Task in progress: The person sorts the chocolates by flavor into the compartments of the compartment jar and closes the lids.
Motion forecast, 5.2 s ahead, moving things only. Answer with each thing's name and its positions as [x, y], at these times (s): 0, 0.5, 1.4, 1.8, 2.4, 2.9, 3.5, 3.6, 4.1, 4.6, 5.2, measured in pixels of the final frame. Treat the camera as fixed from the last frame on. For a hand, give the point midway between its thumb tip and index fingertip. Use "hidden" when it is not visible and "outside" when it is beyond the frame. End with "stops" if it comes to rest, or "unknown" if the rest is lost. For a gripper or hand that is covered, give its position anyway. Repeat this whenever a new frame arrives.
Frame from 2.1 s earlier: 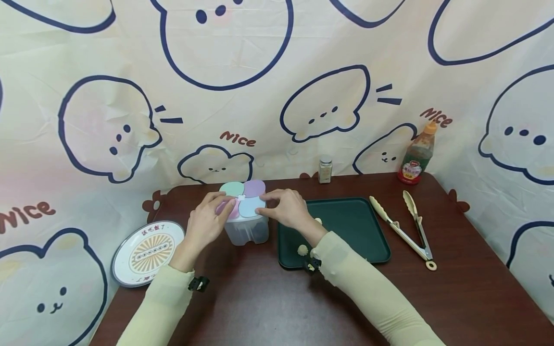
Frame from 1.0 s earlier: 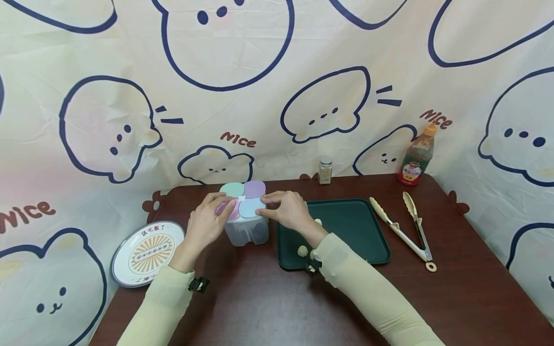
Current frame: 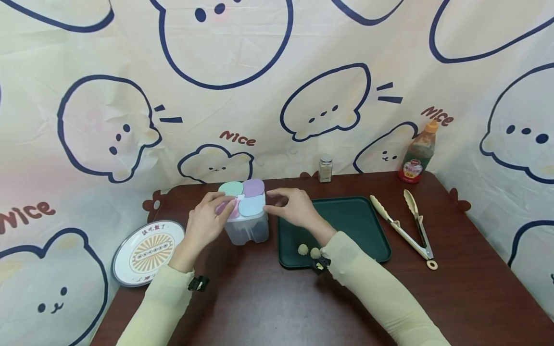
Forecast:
left hand: [230, 200] [228, 200] [221, 207] [224, 206] [224, 205] [221, 201] [226, 209] [227, 209] [228, 210] [233, 211] [234, 214]

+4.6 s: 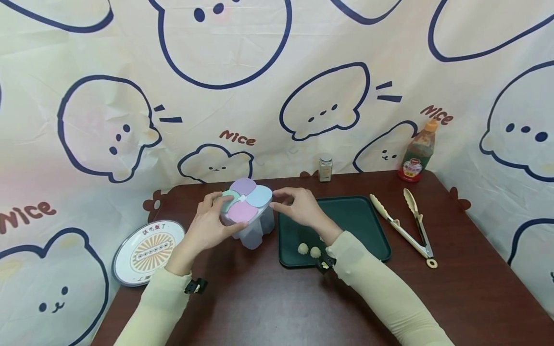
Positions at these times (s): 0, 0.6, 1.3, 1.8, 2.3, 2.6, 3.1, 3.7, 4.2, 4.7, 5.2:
right hand: [266, 200] [267, 199] [266, 201] [265, 202] [260, 207] [257, 210] stops

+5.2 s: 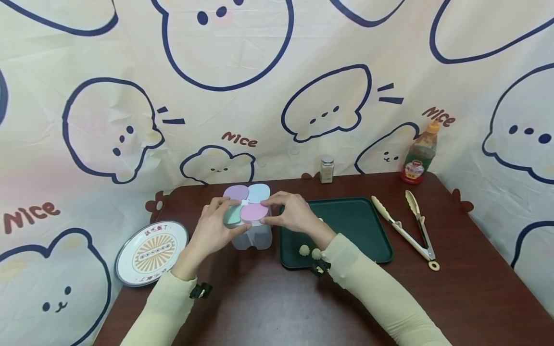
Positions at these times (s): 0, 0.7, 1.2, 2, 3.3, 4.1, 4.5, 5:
left hand: [239, 215] [238, 210] [237, 207] [233, 204] [232, 204] unknown
right hand: [255, 213] [265, 208] [277, 203] [302, 199] [363, 197] [396, 211] [403, 217] [412, 218]

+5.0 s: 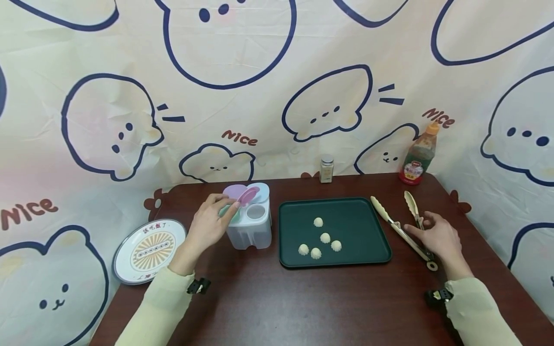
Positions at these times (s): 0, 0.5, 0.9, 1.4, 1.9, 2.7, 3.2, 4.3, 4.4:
metal tongs with cream tips: [409, 227] [408, 226] [409, 227] [412, 227] [414, 224] [402, 217] [387, 220] [361, 228] [359, 228]
right hand: [410, 218] [405, 228] [407, 227] [410, 224] [411, 222] [396, 217] [379, 220] [354, 229] [352, 230]

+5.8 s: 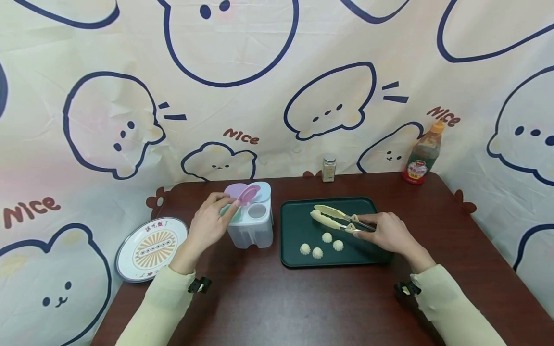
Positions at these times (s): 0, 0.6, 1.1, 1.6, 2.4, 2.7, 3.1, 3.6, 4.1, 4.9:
metal tongs with cream tips: [357, 224] [350, 218] [338, 214] [324, 211] [303, 215] [303, 215] [317, 212] [345, 216] [361, 226] [367, 238]
round white chocolate: [317, 212] [308, 204] [294, 198] [278, 196] [257, 204] [264, 235] stops
right hand: [349, 225] [343, 220] [332, 216] [318, 214] [296, 219] [297, 218] [310, 215] [338, 218] [354, 229] [360, 240]

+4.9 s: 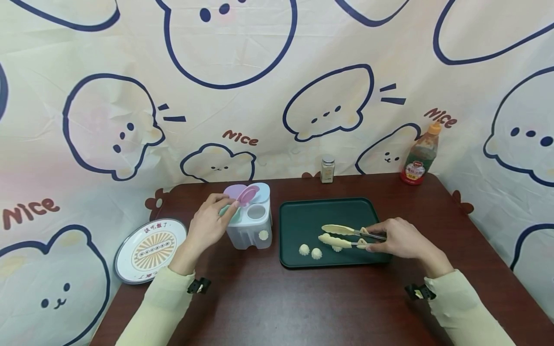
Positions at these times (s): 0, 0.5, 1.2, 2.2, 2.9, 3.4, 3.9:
metal tongs with cream tips: [365, 238] [365, 239] [364, 236] [349, 220] [323, 213] [306, 214] [303, 215]
round white chocolate: [325, 236] [325, 236] [324, 231] [303, 209] [277, 203] [260, 204] [258, 233]
right hand: [359, 241] [358, 242] [358, 239] [342, 223] [317, 216] [300, 217] [297, 217]

